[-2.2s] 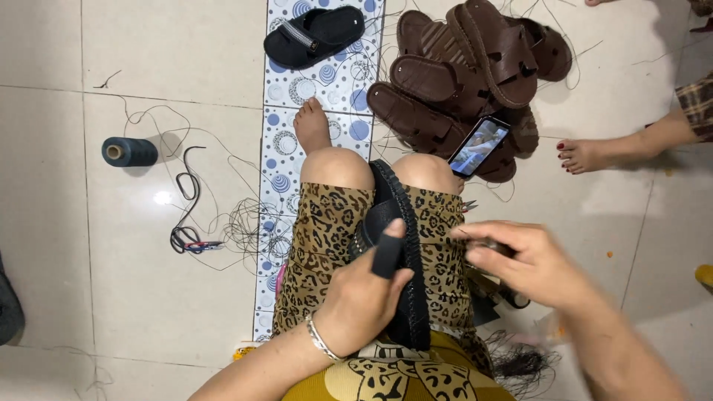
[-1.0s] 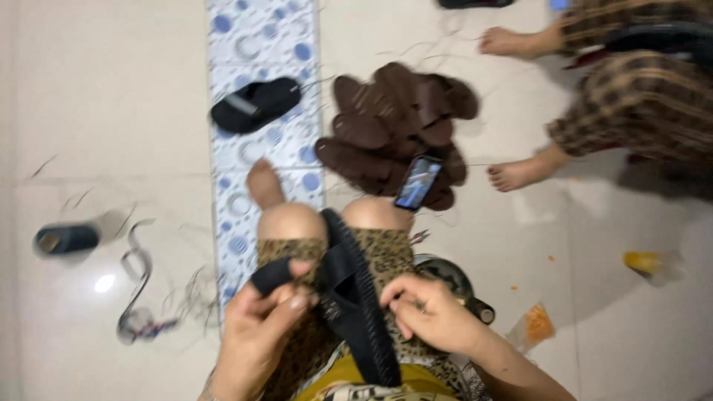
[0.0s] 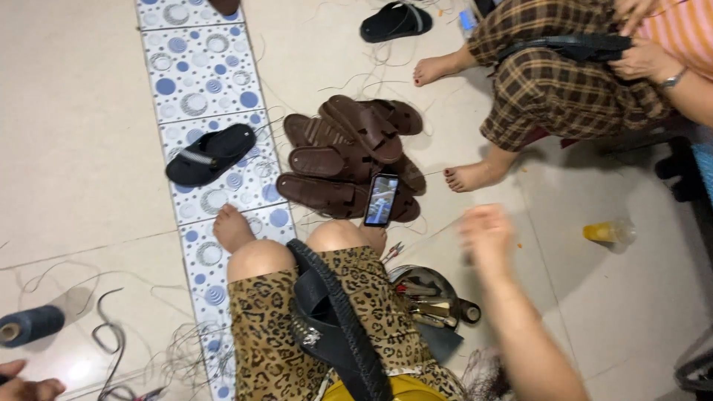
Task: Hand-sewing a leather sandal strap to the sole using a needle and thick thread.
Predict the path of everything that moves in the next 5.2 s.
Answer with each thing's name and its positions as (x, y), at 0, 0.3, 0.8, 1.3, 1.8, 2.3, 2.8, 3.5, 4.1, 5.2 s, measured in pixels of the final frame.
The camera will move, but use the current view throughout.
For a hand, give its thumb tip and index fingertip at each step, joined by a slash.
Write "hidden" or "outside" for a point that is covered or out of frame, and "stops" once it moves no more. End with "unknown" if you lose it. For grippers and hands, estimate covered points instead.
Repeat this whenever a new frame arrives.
black studded cross-strap sandal: (332, 321) (332, 321) (332, 321) (332, 321) (332, 321) (332, 321) (336, 304) (326, 290) (322, 285) (330, 300)
wooden-handled sewing awl: (521, 259) (547, 249) (396, 281) (385, 306) hidden hidden hidden (381, 281) (362, 273) (362, 295)
thick dark sewing thread: (442, 262) (509, 228) (344, 263) (53, 325) (365, 268) hidden hidden hidden hidden (325, 319)
left hand: (37, 394)/(37, 384) (71, 380)/(64, 358) (298, 367)/(304, 380) (6, 344)/(18, 317) (118, 301)/(135, 301) (113, 359)/(129, 364) (177, 350)/(158, 357) (330, 274)/(317, 274) (325, 263)/(315, 257) (334, 330)/(320, 317)
right hand: (477, 221)/(474, 219) (558, 218)/(557, 216) (384, 288)/(368, 267) (365, 318)/(363, 323) (375, 229)/(379, 260) (352, 285)/(351, 234) (357, 303)/(351, 254) (379, 294)/(352, 279) (359, 277)/(350, 265) (355, 296)/(353, 295)

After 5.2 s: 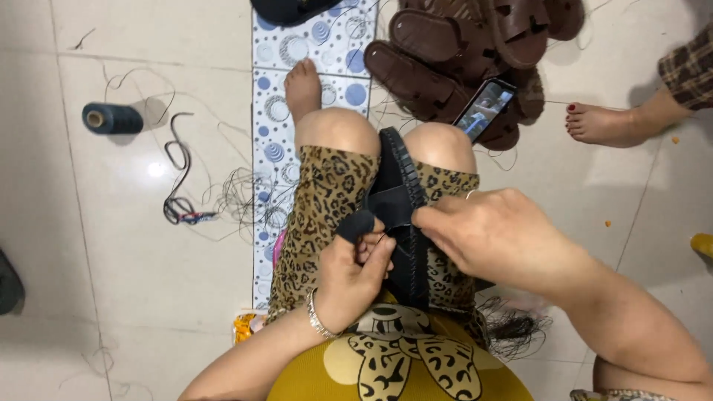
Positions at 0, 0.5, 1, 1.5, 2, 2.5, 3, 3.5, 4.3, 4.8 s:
black studded cross-strap sandal: (399, 217) (398, 211) (403, 213) (401, 212) (403, 213) (394, 205) (394, 205) (394, 205) (394, 205) (399, 192)
wooden-handled sewing awl: (443, 227) (447, 229) (454, 215) (521, 225) (478, 257) (455, 244) (511, 232) (489, 206) (471, 219) (474, 207)
thick dark sewing thread: (385, 234) (392, 233) (400, 232) (440, 230) (483, 227) (474, 203) (465, 178) (455, 152) hidden hidden
left hand: (391, 248)/(382, 229) (400, 243)/(398, 209) (395, 232)/(386, 190) (398, 241)/(403, 211) (411, 222)/(388, 241) (368, 233)/(385, 204) (321, 199)/(350, 200) (241, 76)/(265, 108) (220, 183)/(210, 180) (403, 187)/(389, 186)
right hand: (435, 225)/(434, 223) (436, 231)/(434, 218) (449, 225)/(434, 220) (522, 285)/(493, 227) (467, 235)/(473, 264) (442, 217)/(445, 219) (518, 207)/(525, 173) (489, 178)/(478, 217) (474, 233)/(443, 204) (494, 230)/(448, 193)

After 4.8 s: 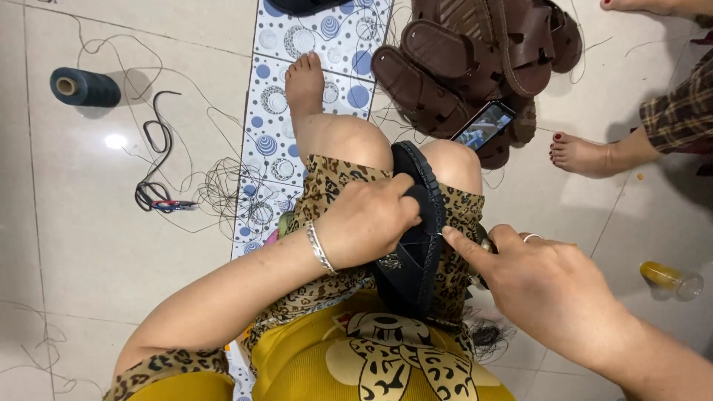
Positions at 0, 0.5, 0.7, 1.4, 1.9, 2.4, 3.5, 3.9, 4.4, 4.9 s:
black studded cross-strap sandal: (417, 232) (410, 229) (420, 225) (412, 246) (411, 243) (413, 241) (407, 236) (403, 229) stops
wooden-handled sewing awl: (481, 246) (453, 233) (464, 237) (458, 244) (455, 249) (461, 251) (483, 280) (445, 278) (445, 285) (519, 270)
thick dark sewing thread: hidden hidden hidden hidden (416, 257) (412, 249) (446, 269) (403, 271) (418, 264) (419, 261)
left hand: (412, 216)/(397, 214) (410, 212)/(394, 217) (418, 259)/(409, 263) (432, 296)/(392, 287) (403, 263)/(409, 256) (403, 262)/(395, 202) (415, 273)/(388, 285) (382, 280)/(385, 286) (299, 213)/(292, 187) (378, 264)/(367, 270)
right hand: (498, 270)/(457, 228) (442, 240)/(453, 227) (455, 245)/(459, 228) (447, 254)/(453, 243) (447, 246)/(450, 239) (454, 259)/(440, 228) (474, 278)/(454, 266) (416, 271)/(413, 260) (414, 271)/(412, 257) (416, 264)/(415, 248)

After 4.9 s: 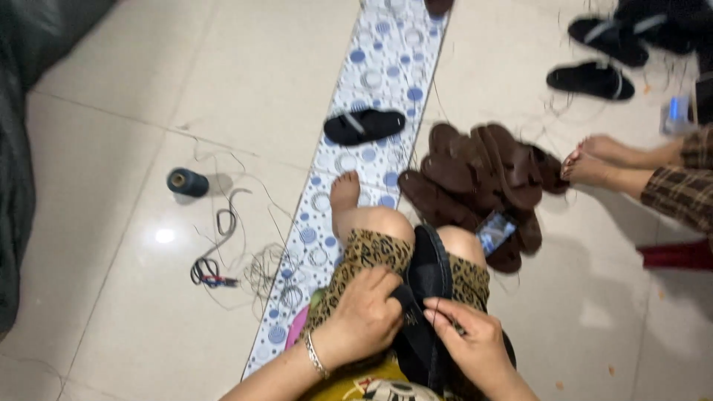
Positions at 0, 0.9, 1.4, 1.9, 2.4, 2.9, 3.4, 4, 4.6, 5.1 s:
black studded cross-strap sandal: (427, 299) (427, 299) (427, 299) (427, 299) (427, 299) (426, 287) (422, 285) (428, 295) (421, 300) (421, 300)
wooden-handled sewing awl: (526, 337) (617, 342) (563, 313) (494, 276) (481, 302) hidden hidden (476, 297) (492, 323) (508, 351)
thick dark sewing thread: (435, 313) hidden hidden (449, 274) hidden hidden hidden hidden hidden hidden
left hand: (399, 309)/(391, 313) (380, 348)/(387, 352) (366, 202)/(361, 194) (249, 178)/(260, 182) (419, 295)/(397, 232) (440, 303)/(437, 241) (434, 347)/(439, 338) (417, 314)/(417, 274) (376, 297)/(385, 273) (370, 301)/(378, 280)
right hand: (432, 321)/(431, 306) (646, 311)/(660, 296) (449, 360)/(441, 352) (487, 254)/(488, 277) (477, 311)/(454, 282) (443, 288)/(446, 261) (455, 287)/(457, 281) (488, 311)/(484, 298) (480, 392)/(488, 390) (473, 363)/(478, 342)

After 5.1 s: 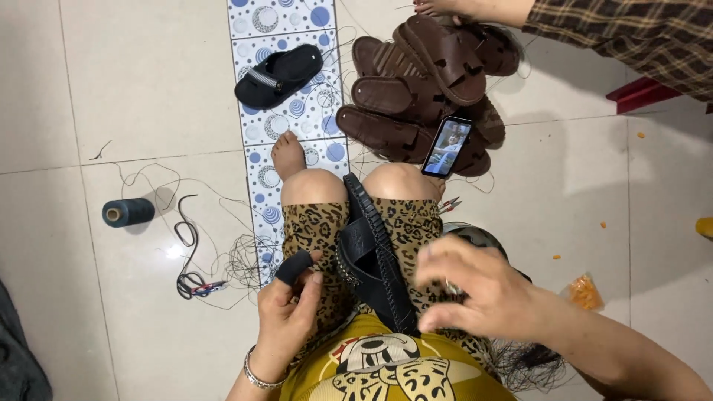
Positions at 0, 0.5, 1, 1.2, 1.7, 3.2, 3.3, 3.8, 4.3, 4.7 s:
black studded cross-strap sandal: (373, 256) (373, 256) (373, 256) (373, 256) (373, 256) (378, 246) (379, 247) (379, 244) (379, 250) (379, 239)
wooden-handled sewing awl: (451, 287) hidden hidden hidden hidden (426, 241) (422, 239) (424, 235) (426, 230) (464, 231)
left hand: (318, 279)/(318, 256) (325, 283)/(329, 259) (204, 274)/(204, 259) (262, 272)/(263, 258) (366, 298)/(357, 251) (392, 292)/(360, 205) (393, 287)/(365, 206) (399, 276)/(366, 200) (356, 235)/(357, 219) (366, 226)/(363, 240)
right hand: (414, 314)/(422, 288) (440, 259)/(411, 232) (675, 169)/(679, 163) (665, 190)/(676, 178) (398, 266)/(397, 247) (432, 260)/(400, 238) (432, 256)/(398, 236) (414, 246)/(407, 237) (409, 248)/(407, 238) (387, 268)/(396, 263)

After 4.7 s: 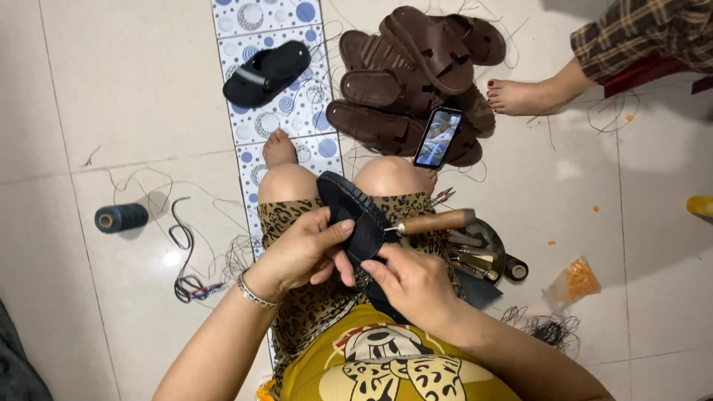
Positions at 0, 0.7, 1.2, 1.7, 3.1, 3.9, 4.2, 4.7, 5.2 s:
wooden-handled sewing awl: (435, 223) (435, 223) (435, 223) (435, 223) (401, 229) (516, 251) (454, 236) (451, 244) (469, 256)
thick dark sewing thread: hidden (352, 223) (349, 222) hidden hidden hidden (438, 226) (323, 204) (318, 189)
left hand: (346, 224)/(344, 238) (342, 226)/(345, 224) (326, 214)/(331, 207) (132, 233)/(134, 236) (344, 225)/(345, 224) (350, 235)/(352, 223) (337, 217)/(338, 208) (326, 211)/(329, 201) (316, 195)/(314, 185)
right hand: (369, 264)/(378, 259) (371, 270)/(377, 271) (370, 272)/(375, 271) (378, 275)/(377, 268) (399, 246)/(393, 217) (498, 262)/(475, 230) (438, 241)/(431, 253) (440, 252)/(447, 265) (453, 263)/(453, 284)

